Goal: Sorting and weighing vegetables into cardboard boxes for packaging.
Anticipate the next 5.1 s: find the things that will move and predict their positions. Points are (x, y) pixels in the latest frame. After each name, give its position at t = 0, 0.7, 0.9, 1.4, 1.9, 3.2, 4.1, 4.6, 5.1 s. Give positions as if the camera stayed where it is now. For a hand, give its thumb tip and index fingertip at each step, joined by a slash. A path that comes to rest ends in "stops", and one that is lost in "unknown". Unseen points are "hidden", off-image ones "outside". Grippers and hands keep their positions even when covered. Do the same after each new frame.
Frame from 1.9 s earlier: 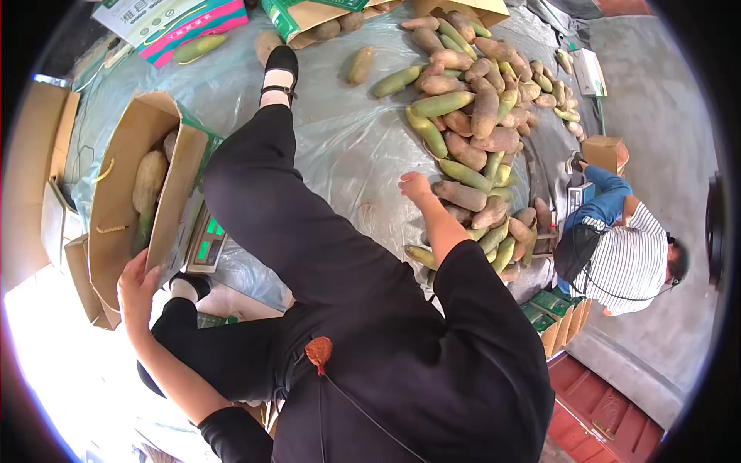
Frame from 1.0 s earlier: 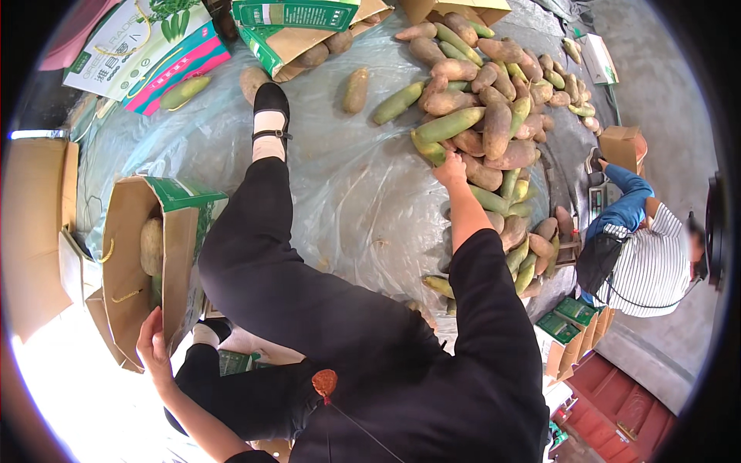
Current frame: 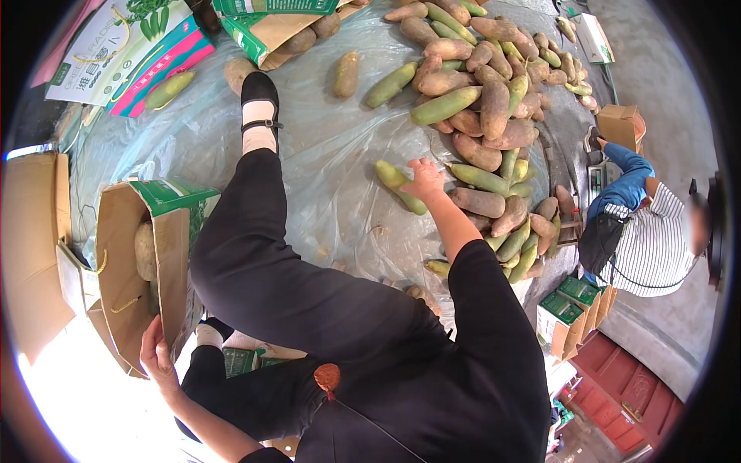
cardboard gift box with yellow handles, holding mostly brown radishes: (148, 269) (152, 258) (148, 272) (150, 308) (148, 275) stops
green radish with a pale tip: (399, 186) (403, 177) (369, 125) (73, 298) (154, 309) stops
cardboard gift box of green radishes: hidden hidden hidden hidden hidden hidden (327, 437) (335, 417) (346, 416)
left hand: (161, 340)/(156, 318) (173, 340)/(164, 324) (174, 348)/(163, 333) (171, 341)/(162, 326) (166, 344)/(155, 327) (127, 367)/(118, 352) (269, 423)/(249, 423) (350, 427)/(359, 427) (379, 414)/(379, 412)
right hand: (407, 189)/(412, 166) (392, 190)/(401, 161) (361, 147)/(365, 110) (103, 317)/(80, 299) (118, 247)/(106, 201) (372, 237)/(374, 230) unknown

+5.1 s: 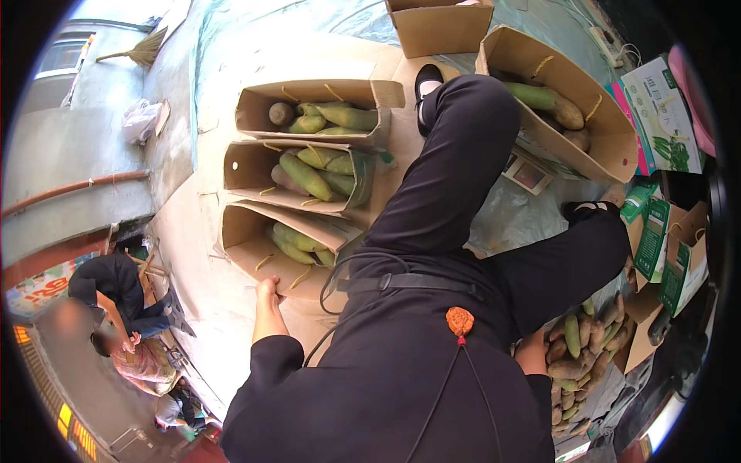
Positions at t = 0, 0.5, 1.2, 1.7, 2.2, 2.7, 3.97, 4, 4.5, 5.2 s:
cardboard gift box with yellow handles, holding mostly brown radishes: (556, 110) (556, 110) (556, 110) (556, 110) (554, 104) (556, 107) (552, 106) (553, 105) (542, 65) (329, 82)
green radish with a pale tip: (529, 96) (529, 96) (529, 96) (529, 96) (529, 96) (529, 96) (529, 96) (529, 96) (506, 57) (289, 74)
cardboard gift box of green radishes: (284, 247) (289, 293) (289, 313) (289, 313) (289, 313) (289, 313) (289, 313) (289, 313) (289, 313) hidden
cardboard gift box of green and pinkish radishes: (299, 176) (299, 176) (292, 209) (294, 251) (244, 215) stops
cardboard gift box of green radishes and one round brown one: (315, 113) (315, 113) (315, 113) (315, 113) (314, 120) (302, 192) (269, 157) stops
left hand: (275, 281)/(275, 279) (244, 266)/(224, 265) (284, 251)/(292, 249) (287, 221)/(283, 203) (313, 157)/(319, 157) (303, 241)/(310, 237) (464, 57)/(457, 61) (467, 56)/(459, 59) (426, 19)/(425, 29) (236, 76)/(232, 81)

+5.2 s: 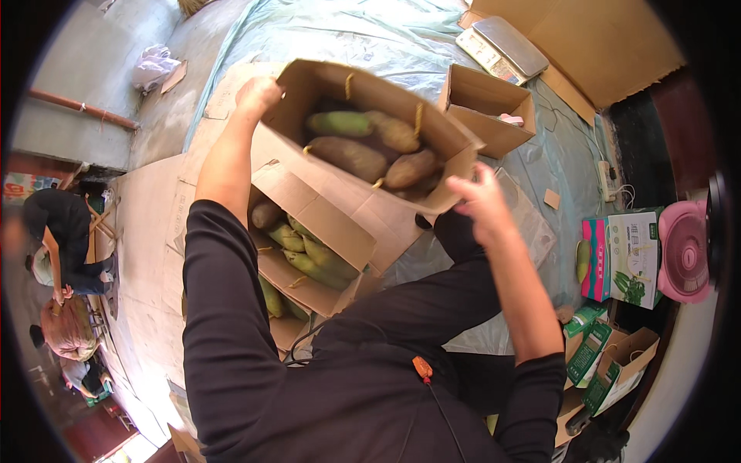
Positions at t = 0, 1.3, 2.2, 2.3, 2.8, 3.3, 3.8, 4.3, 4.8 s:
cardboard gift box with yellow handles, holding mostly brown radishes: (365, 141) (314, 182) hidden hidden hidden hidden hidden hidden hidden
green radish with a pale tip: (340, 123) (311, 184) hidden hidden hidden hidden hidden hidden hidden
green and white cardboard gift box with yellow handles: (621, 368) (621, 368) (621, 370) (622, 369) (617, 370) (613, 377) (612, 306) (558, 247) (554, 247)
left hand: (282, 89)/(274, 90) (300, 181)/(297, 175) (530, 276)/(540, 270) (521, 273)/(530, 266) (521, 278)/(532, 271) (525, 275)/(537, 270) (557, 273)/(597, 260) (534, 259)/(538, 254) (525, 254)/(529, 248)
right hand: (451, 178)/(470, 165) (518, 195)/(521, 181) (609, 368)/(611, 383) (615, 366)/(618, 382) (607, 377)/(610, 384) (595, 437)/(599, 432) (635, 396)/(644, 381) (614, 300)/(617, 292) (566, 283)/(566, 273)

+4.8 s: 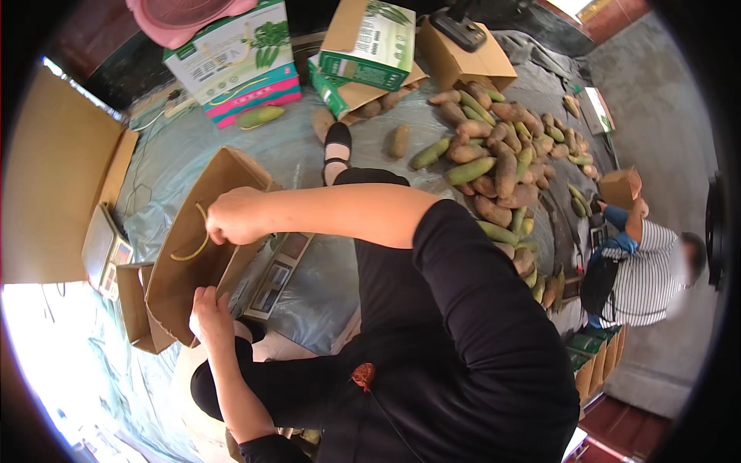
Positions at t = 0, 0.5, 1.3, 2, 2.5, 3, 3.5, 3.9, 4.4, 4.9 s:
green and white cardboard gift box with yellow handles: (214, 243) (242, 241) (252, 236) (249, 238) (236, 242) (210, 256) (217, 257) (228, 250) (239, 253) (246, 249)
long light green radish: hidden hidden hidden (505, 289) (499, 280) (434, 143) (206, 236) hidden hidden hidden
yellowish green radish: (471, 311) (471, 311) (471, 311) (471, 311) (471, 311) (471, 311) (471, 311) (471, 311) (471, 311) (456, 303)
left hand: (226, 297)/(218, 296) (225, 292)/(220, 290) (224, 286)/(216, 274) (219, 293)/(212, 280) (225, 290)/(216, 280) (228, 289)/(221, 279) (226, 295)/(219, 280) (223, 298)/(216, 284) (220, 296)/(215, 283) (217, 296)/(208, 284)
right hand: (233, 235)/(224, 239) (280, 149)/(269, 134) (448, 308)/(447, 305) (486, 295)/(486, 294) (495, 272)/(495, 264) (470, 146)/(470, 128) (200, 227)/(201, 211) (212, 253)/(208, 249) (411, 173)/(409, 164) (454, 309)/(450, 302)

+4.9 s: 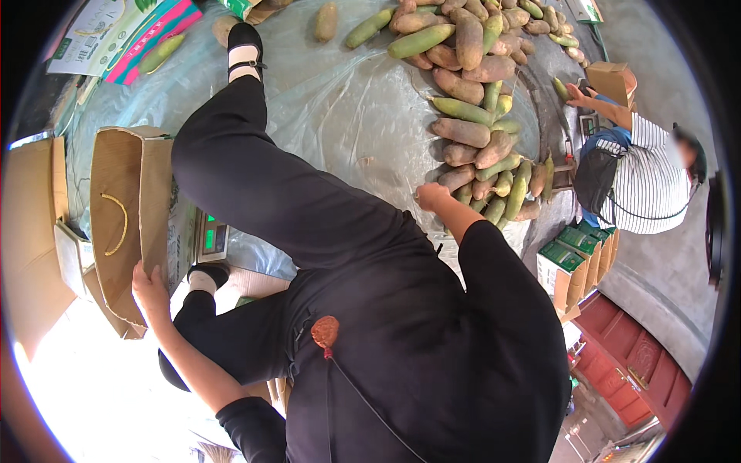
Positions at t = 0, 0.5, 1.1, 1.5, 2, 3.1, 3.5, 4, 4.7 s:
yellowish green radish: (424, 197) (434, 203) (412, 172) (201, 69) (89, 215) hidden hidden hidden hidden
long thick green radish: (420, 41) (420, 41) (420, 41) (420, 41) (420, 41) (420, 41) (420, 41) (419, 42) (341, 21)
right hand: (424, 202)/(419, 194) (432, 219)/(428, 206) (415, 166)/(412, 163) (304, 56)/(299, 53) (120, 207)/(122, 208) (399, 61)/(411, 64) (402, 47)/(408, 55) (401, 42)/(404, 52) (344, 43)/(342, 44)

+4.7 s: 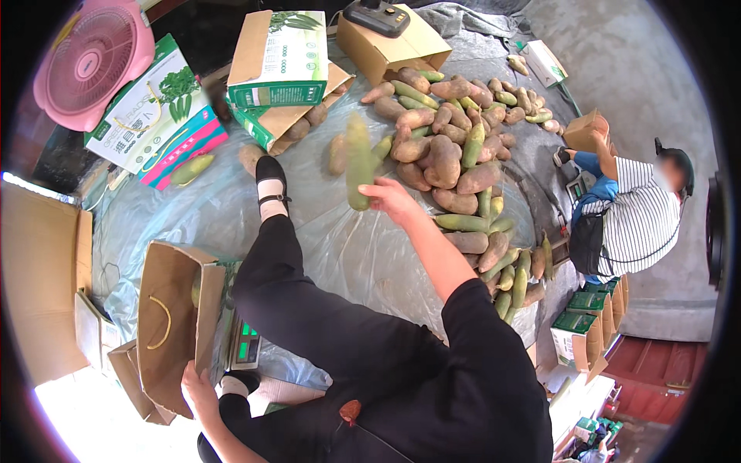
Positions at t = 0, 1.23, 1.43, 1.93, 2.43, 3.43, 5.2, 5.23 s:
long thick green radish: (359, 164) (193, 326) stops
large brown radish: (445, 160) (445, 160) (445, 160) (446, 156) (440, 155) (159, 273) hidden hidden
right hand: (363, 186)/(361, 184) (180, 250)/(169, 230) (319, 160)/(321, 145) (443, 173)/(468, 166) (439, 170)/(463, 166) (221, 241)/(209, 208) (360, 188)/(368, 178) (359, 185)/(368, 175)

